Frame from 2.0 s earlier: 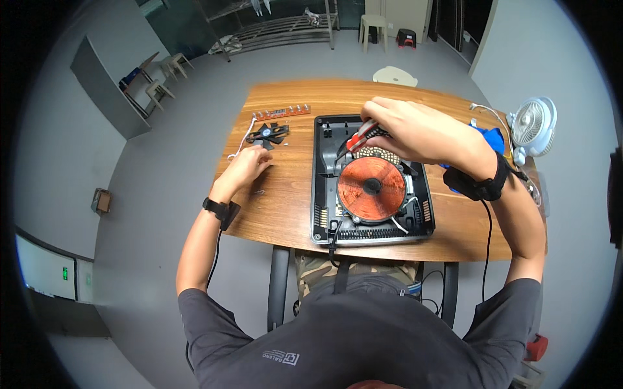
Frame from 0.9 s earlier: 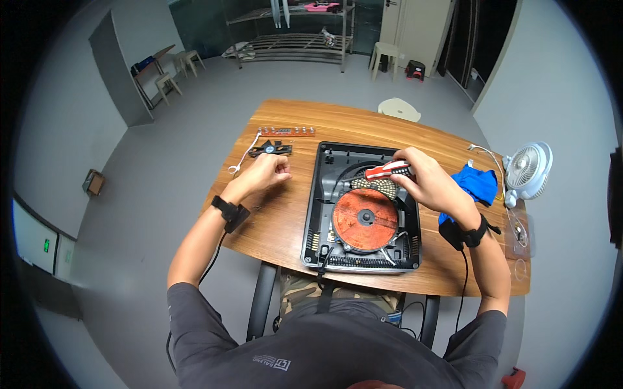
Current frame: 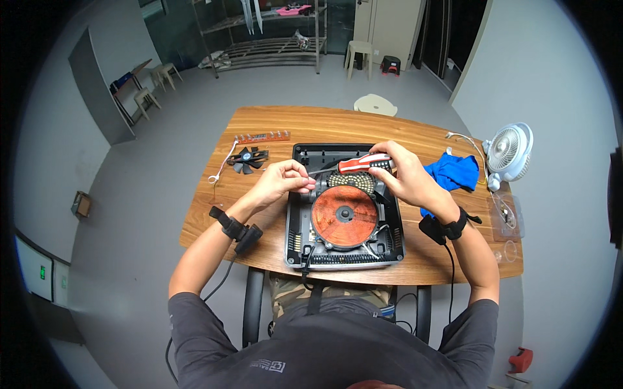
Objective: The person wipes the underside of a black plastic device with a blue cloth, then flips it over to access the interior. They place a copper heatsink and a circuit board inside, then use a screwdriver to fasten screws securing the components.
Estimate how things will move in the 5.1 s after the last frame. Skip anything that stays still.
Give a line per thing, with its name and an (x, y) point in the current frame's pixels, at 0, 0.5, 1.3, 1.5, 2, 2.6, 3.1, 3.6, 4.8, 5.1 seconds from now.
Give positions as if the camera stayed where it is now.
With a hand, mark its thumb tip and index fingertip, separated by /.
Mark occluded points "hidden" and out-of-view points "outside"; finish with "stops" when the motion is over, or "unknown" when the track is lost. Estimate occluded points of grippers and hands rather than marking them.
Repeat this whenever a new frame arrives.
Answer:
red and white screwdriver: (355, 164) (362, 164) (373, 164) (387, 162) (411, 170) (404, 178) (401, 178) (390, 178) (384, 179) (385, 178)
tiny metal screw: (309, 175) (309, 176) (324, 179) (337, 179) (379, 181) (376, 190) (376, 192) hidden hidden hidden
left hand: (306, 178)/(306, 177) (304, 178)/(309, 176) (321, 181)/(323, 178) (336, 184)/(340, 170) (348, 243)/(360, 206) unknown

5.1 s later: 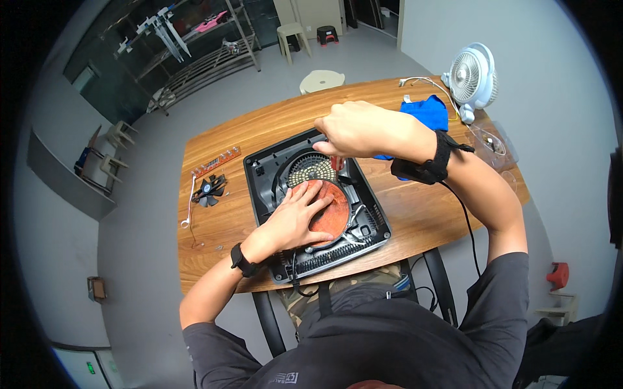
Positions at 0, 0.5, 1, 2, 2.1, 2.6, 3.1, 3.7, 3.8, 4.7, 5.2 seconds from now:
right hand: (321, 149)/(333, 133) (322, 152)/(331, 131) (320, 155)/(327, 133) (325, 158)/(332, 137) (328, 157)/(336, 135) (322, 159)/(336, 139) (326, 159)/(331, 141) (331, 163)/(327, 144) (332, 163)/(327, 143) (327, 157)/(326, 137) (330, 157)/(325, 136)

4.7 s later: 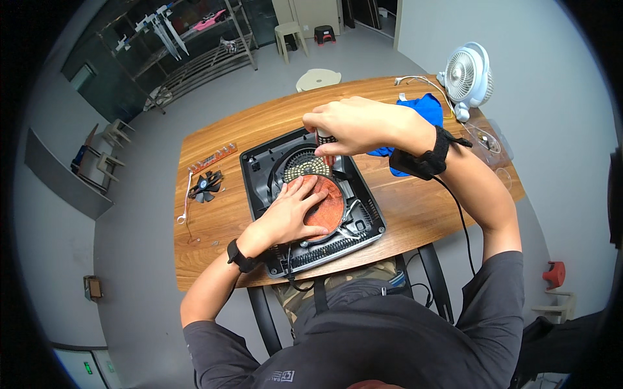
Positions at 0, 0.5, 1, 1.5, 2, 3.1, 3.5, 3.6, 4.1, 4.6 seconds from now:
red and white screwdriver: (327, 146) (328, 148) (332, 148) (368, 113) (390, 118) (384, 148) (383, 147) (381, 147) (366, 144) (366, 144)
right hand: (323, 151)/(322, 132) (325, 151)/(321, 131) (330, 149)/(327, 127) (373, 108)/(378, 93) (390, 120)/(399, 108) (385, 162)/(399, 147) (384, 156)/(399, 141) (381, 154)/(395, 143) (343, 178)/(357, 171) (353, 181)/(359, 171)

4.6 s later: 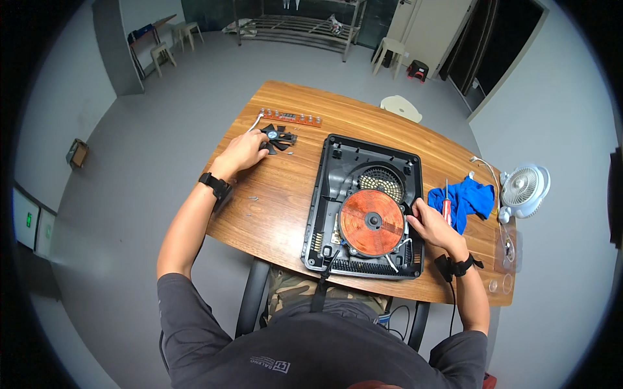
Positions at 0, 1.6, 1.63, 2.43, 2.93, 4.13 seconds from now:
red and white screwdriver: (447, 208) (447, 208) (447, 208) (434, 199) (426, 204) hidden
small black cooling fan: (275, 137) (298, 117) (299, 118) (333, 121) (369, 145) (445, 153)
left hand: (266, 151)/(266, 142) (288, 126)/(291, 112) (288, 125)/(292, 110) (320, 130)/(325, 114) (349, 157)/(353, 139) (437, 168)/(441, 161)
right hand: (408, 219)/(417, 215) (427, 213)/(429, 207) (432, 211)/(434, 206) (425, 208)/(434, 206) (421, 203)/(429, 206) (465, 162)/(466, 154)

